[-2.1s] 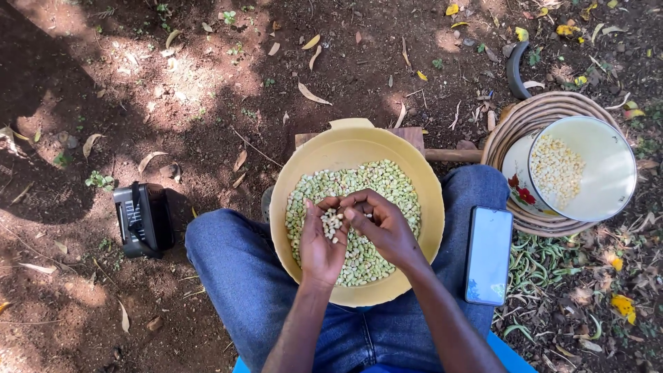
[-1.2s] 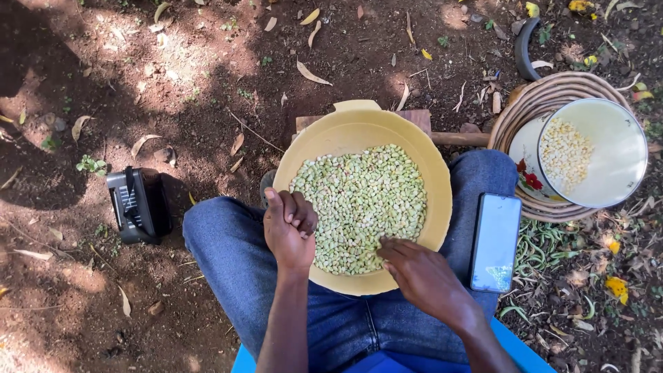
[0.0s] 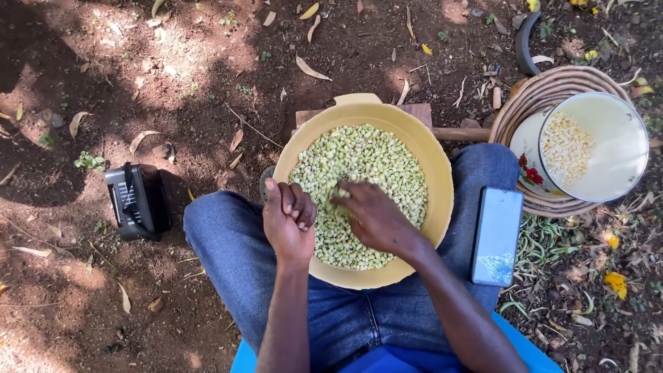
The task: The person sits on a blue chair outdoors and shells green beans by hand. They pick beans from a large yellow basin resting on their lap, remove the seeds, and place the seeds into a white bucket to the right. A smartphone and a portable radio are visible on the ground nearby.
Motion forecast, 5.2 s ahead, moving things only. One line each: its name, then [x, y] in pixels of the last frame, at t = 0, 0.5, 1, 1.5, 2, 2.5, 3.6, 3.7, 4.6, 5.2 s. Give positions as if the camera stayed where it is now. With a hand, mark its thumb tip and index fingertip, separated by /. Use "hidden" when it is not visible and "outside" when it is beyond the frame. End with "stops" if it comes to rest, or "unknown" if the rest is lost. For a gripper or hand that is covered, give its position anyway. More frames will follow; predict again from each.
handful of pale beans: hidden hidden hidden hidden hidden hidden hidden hidden [327, 207] [334, 220]
left hand: [266, 183]/[285, 210] [270, 181]/[286, 211] [271, 181]/[286, 211] [274, 181]/[288, 211] [273, 180]/[287, 210] [274, 181]/[289, 211] [276, 181]/[290, 210] [275, 182]/[289, 211] [309, 183]/[326, 197] [315, 186]/[328, 214]
right hand: [350, 217]/[333, 201] [342, 174]/[335, 161] [352, 170]/[342, 156] [345, 184]/[342, 177] [346, 174]/[348, 169] [336, 182]/[334, 175] [343, 181]/[338, 175] [343, 183]/[342, 178] [353, 188]/[344, 173] [356, 211]/[344, 202]

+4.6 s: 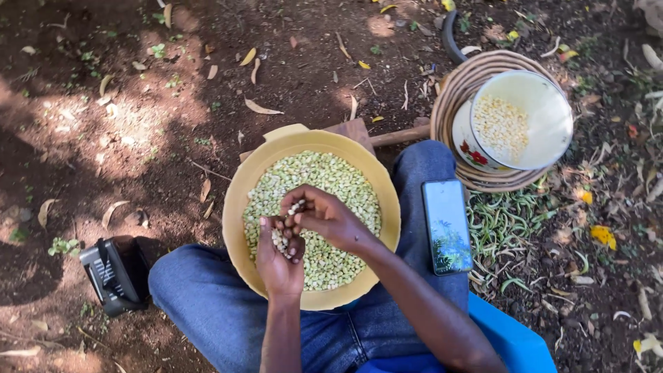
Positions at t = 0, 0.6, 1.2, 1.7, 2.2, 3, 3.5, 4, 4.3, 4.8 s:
handful of pale beans: [281, 238] [292, 248] hidden hidden hidden hidden hidden [267, 240] hidden hidden
left hand: [258, 220]/[277, 229] [266, 221]/[284, 244] [208, 246]/[239, 258] [205, 246]/[235, 262] [215, 236]/[236, 256] [217, 234]/[236, 254] [218, 233]/[237, 253] [244, 226]/[272, 225] [245, 225]/[265, 251] [220, 234]/[243, 257]
right hand: [293, 215]/[284, 204] [296, 236]/[282, 231] [261, 207]/[260, 177] [320, 266]/[310, 259] [280, 202]/[266, 195] [279, 201]/[278, 193] [285, 196]/[276, 187] [273, 227]/[265, 219] [279, 222]/[266, 215] [312, 223]/[308, 205]

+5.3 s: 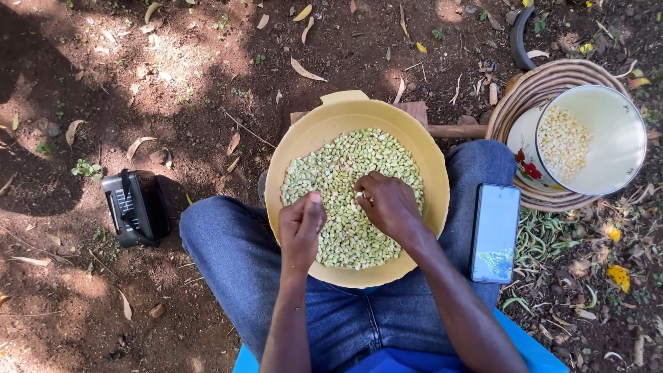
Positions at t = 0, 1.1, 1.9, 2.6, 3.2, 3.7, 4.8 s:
left hand: [302, 195]/[311, 224] [298, 192]/[308, 221] [302, 189]/[312, 220] [261, 194]/[276, 224] [261, 194]/[273, 222] [264, 192]/[275, 221] [268, 192]/[279, 221]
right hand: [359, 202]/[360, 195] [354, 216]/[352, 210] [361, 199]/[361, 192] [357, 202]/[353, 197] [348, 201]/[336, 196] [351, 201]/[344, 190] [349, 204]/[348, 196]

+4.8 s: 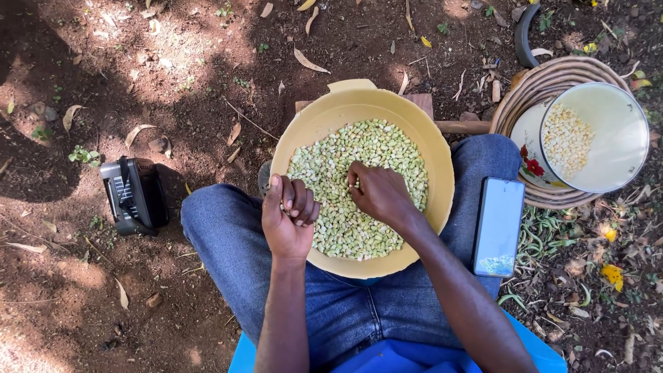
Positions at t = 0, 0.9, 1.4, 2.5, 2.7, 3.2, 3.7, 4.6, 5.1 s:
handful of pale beans: [287, 209] [291, 208] [291, 208] [330, 205] [339, 209] [317, 212] [303, 211] [293, 208] [294, 208]
left hand: [276, 178]/[286, 207] [282, 176]/[291, 206] [283, 176]/[291, 206] [313, 177]/[336, 191] [312, 180]/[334, 200] [301, 178]/[316, 207] [285, 176]/[300, 204] [273, 176]/[288, 202] [276, 176]/[291, 202]
right hand: [354, 195]/[354, 186] [348, 192]/[351, 184] [345, 190]/[347, 186] [345, 187]/[331, 185] [348, 180]/[324, 183] [379, 206]/[374, 180] [356, 219]/[353, 167] [351, 208]/[340, 200] [346, 183]/[339, 170]

